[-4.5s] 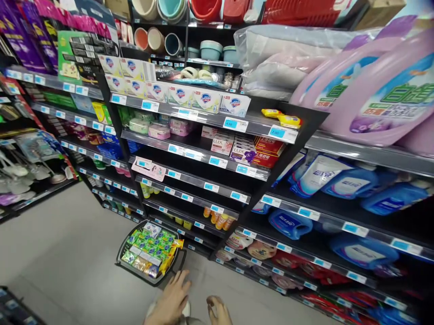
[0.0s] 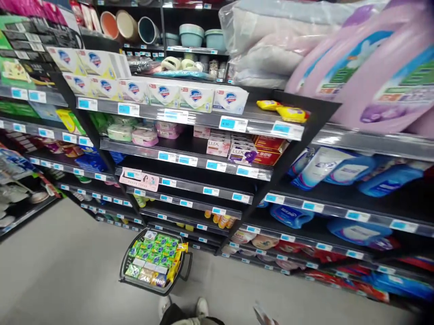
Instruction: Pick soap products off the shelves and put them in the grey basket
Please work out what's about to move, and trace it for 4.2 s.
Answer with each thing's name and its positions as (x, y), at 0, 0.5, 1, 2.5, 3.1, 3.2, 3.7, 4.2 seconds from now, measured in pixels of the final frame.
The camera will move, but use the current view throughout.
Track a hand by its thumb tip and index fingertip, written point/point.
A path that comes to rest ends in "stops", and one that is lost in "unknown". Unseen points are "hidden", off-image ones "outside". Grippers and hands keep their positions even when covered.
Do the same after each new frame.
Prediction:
white Safeguard soap box: hidden (198, 283) (163, 298) (163, 290) (155, 303) (155, 307) (153, 307) (162, 287)

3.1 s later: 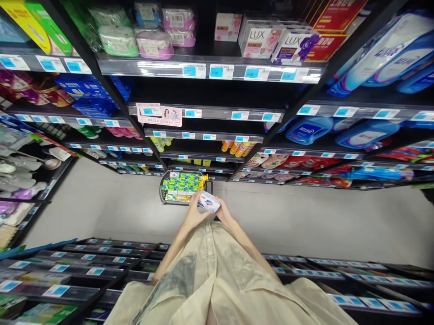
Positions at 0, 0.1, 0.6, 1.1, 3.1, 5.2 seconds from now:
white Safeguard soap box: (209, 202) (210, 204) (208, 204) (213, 192) outside outside
left hand: (211, 211)/(203, 191) (209, 207)/(205, 193) (201, 201)/(202, 197) (201, 200)/(201, 195) (221, 193)/(220, 193) (249, 197)/(251, 194)

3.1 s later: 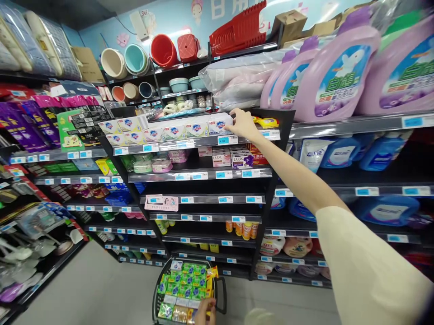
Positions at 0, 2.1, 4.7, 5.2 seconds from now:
white Safeguard soap box: hidden hidden (178, 303) (239, 283)
left hand: (215, 304)/(218, 304) (259, 317)/(263, 310) (181, 320)/(174, 291) (232, 302)/(238, 270)
right hand: (221, 128)/(227, 115) (308, 304)/(307, 306) (229, 276)/(234, 278) (239, 273)/(237, 268)

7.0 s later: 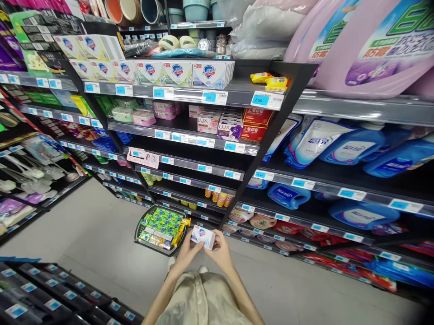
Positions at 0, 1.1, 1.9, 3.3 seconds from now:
white Safeguard soap box: (203, 237) (192, 239) (195, 242) (200, 241)
left hand: (201, 241)/(196, 230) (186, 236)/(195, 230) (199, 244)/(189, 231) (203, 251)/(191, 230)
right hand: (203, 247)/(210, 232) (196, 255)/(201, 236) (202, 243)/(201, 238) (206, 243)/(209, 235)

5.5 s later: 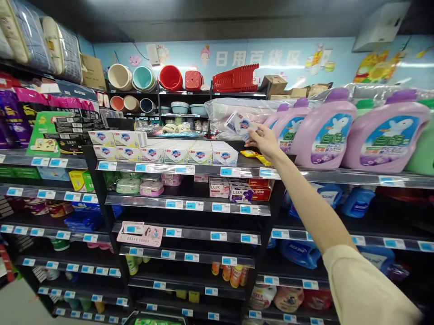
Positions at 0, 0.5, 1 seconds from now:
white Safeguard soap box: (239, 125) (224, 140) (224, 140)
right hand: (247, 129)/(246, 125) (231, 139)/(230, 135) (239, 133)/(244, 127)

